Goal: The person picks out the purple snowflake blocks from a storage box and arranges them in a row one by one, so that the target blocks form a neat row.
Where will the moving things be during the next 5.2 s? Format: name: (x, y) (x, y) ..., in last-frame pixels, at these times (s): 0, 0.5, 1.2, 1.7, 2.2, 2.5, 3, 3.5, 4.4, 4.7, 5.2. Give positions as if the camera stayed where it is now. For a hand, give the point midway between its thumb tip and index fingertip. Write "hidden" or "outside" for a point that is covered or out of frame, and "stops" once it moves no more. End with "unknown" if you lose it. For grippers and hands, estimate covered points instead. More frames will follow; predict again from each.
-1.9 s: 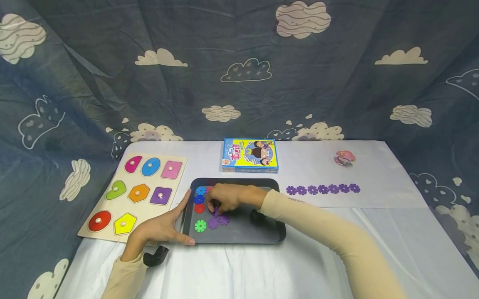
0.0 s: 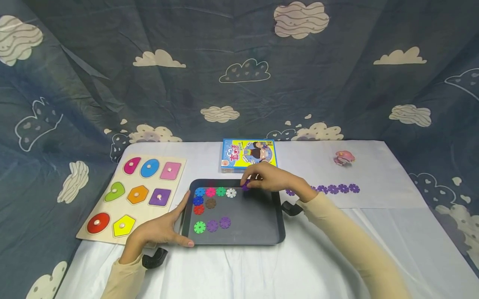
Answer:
purple snowflake block: (245, 187) (280, 173) (340, 177) (361, 184) (365, 187) stops
right hand: (252, 186) (285, 172) (346, 175) (368, 180) (370, 183) (371, 185) (372, 186) (372, 186) (345, 168) (322, 168) (282, 175)

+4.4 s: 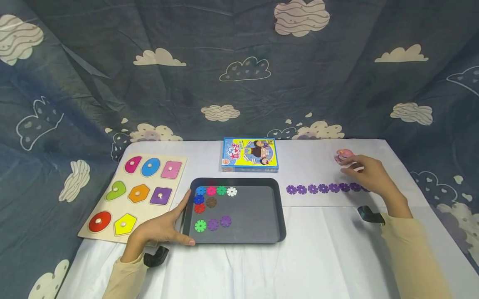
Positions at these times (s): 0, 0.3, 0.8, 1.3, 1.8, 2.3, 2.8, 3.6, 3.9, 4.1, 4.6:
purple snowflake block: (226, 221) (226, 221) (226, 221) (226, 221) (226, 221) (226, 221) (226, 221) (225, 220) (227, 215) (232, 208) (248, 193)
right hand: (346, 167) (322, 167) (283, 174) (255, 190) (239, 207) (235, 216) (234, 218) (234, 220) (235, 217) (237, 212) (254, 193)

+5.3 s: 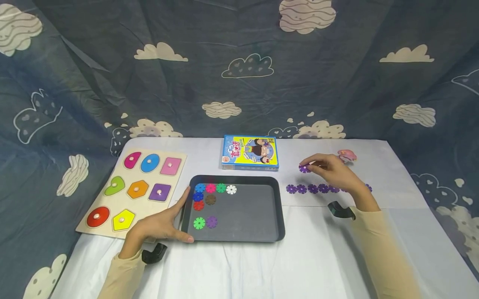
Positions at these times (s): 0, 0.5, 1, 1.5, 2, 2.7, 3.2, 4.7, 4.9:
purple snowflake block: (305, 168) (350, 166) (377, 175) (380, 187) (378, 188) stops
right hand: (309, 167) (356, 162) (383, 172) (387, 183) (386, 186) (386, 186) (383, 178) (283, 161) (269, 165)

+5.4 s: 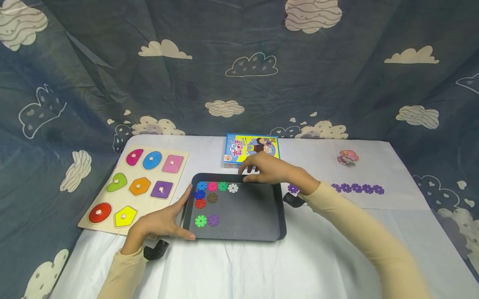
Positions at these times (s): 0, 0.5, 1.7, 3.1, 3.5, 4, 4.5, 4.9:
purple snowflake block: (213, 220) (213, 220) (213, 220) (228, 205) (244, 189) (280, 170) (324, 160) (361, 167)
right hand: (249, 178) (234, 193) (220, 220) (235, 205) (250, 189) (286, 168) (330, 159) (368, 165)

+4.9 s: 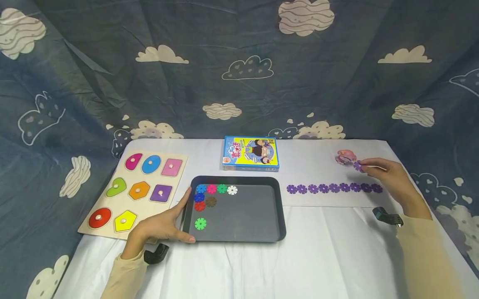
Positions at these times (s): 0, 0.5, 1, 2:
purple snowflake block: (358, 166) (382, 180) (388, 187) (387, 186)
right hand: (365, 164) (389, 177) (396, 184) (397, 185)

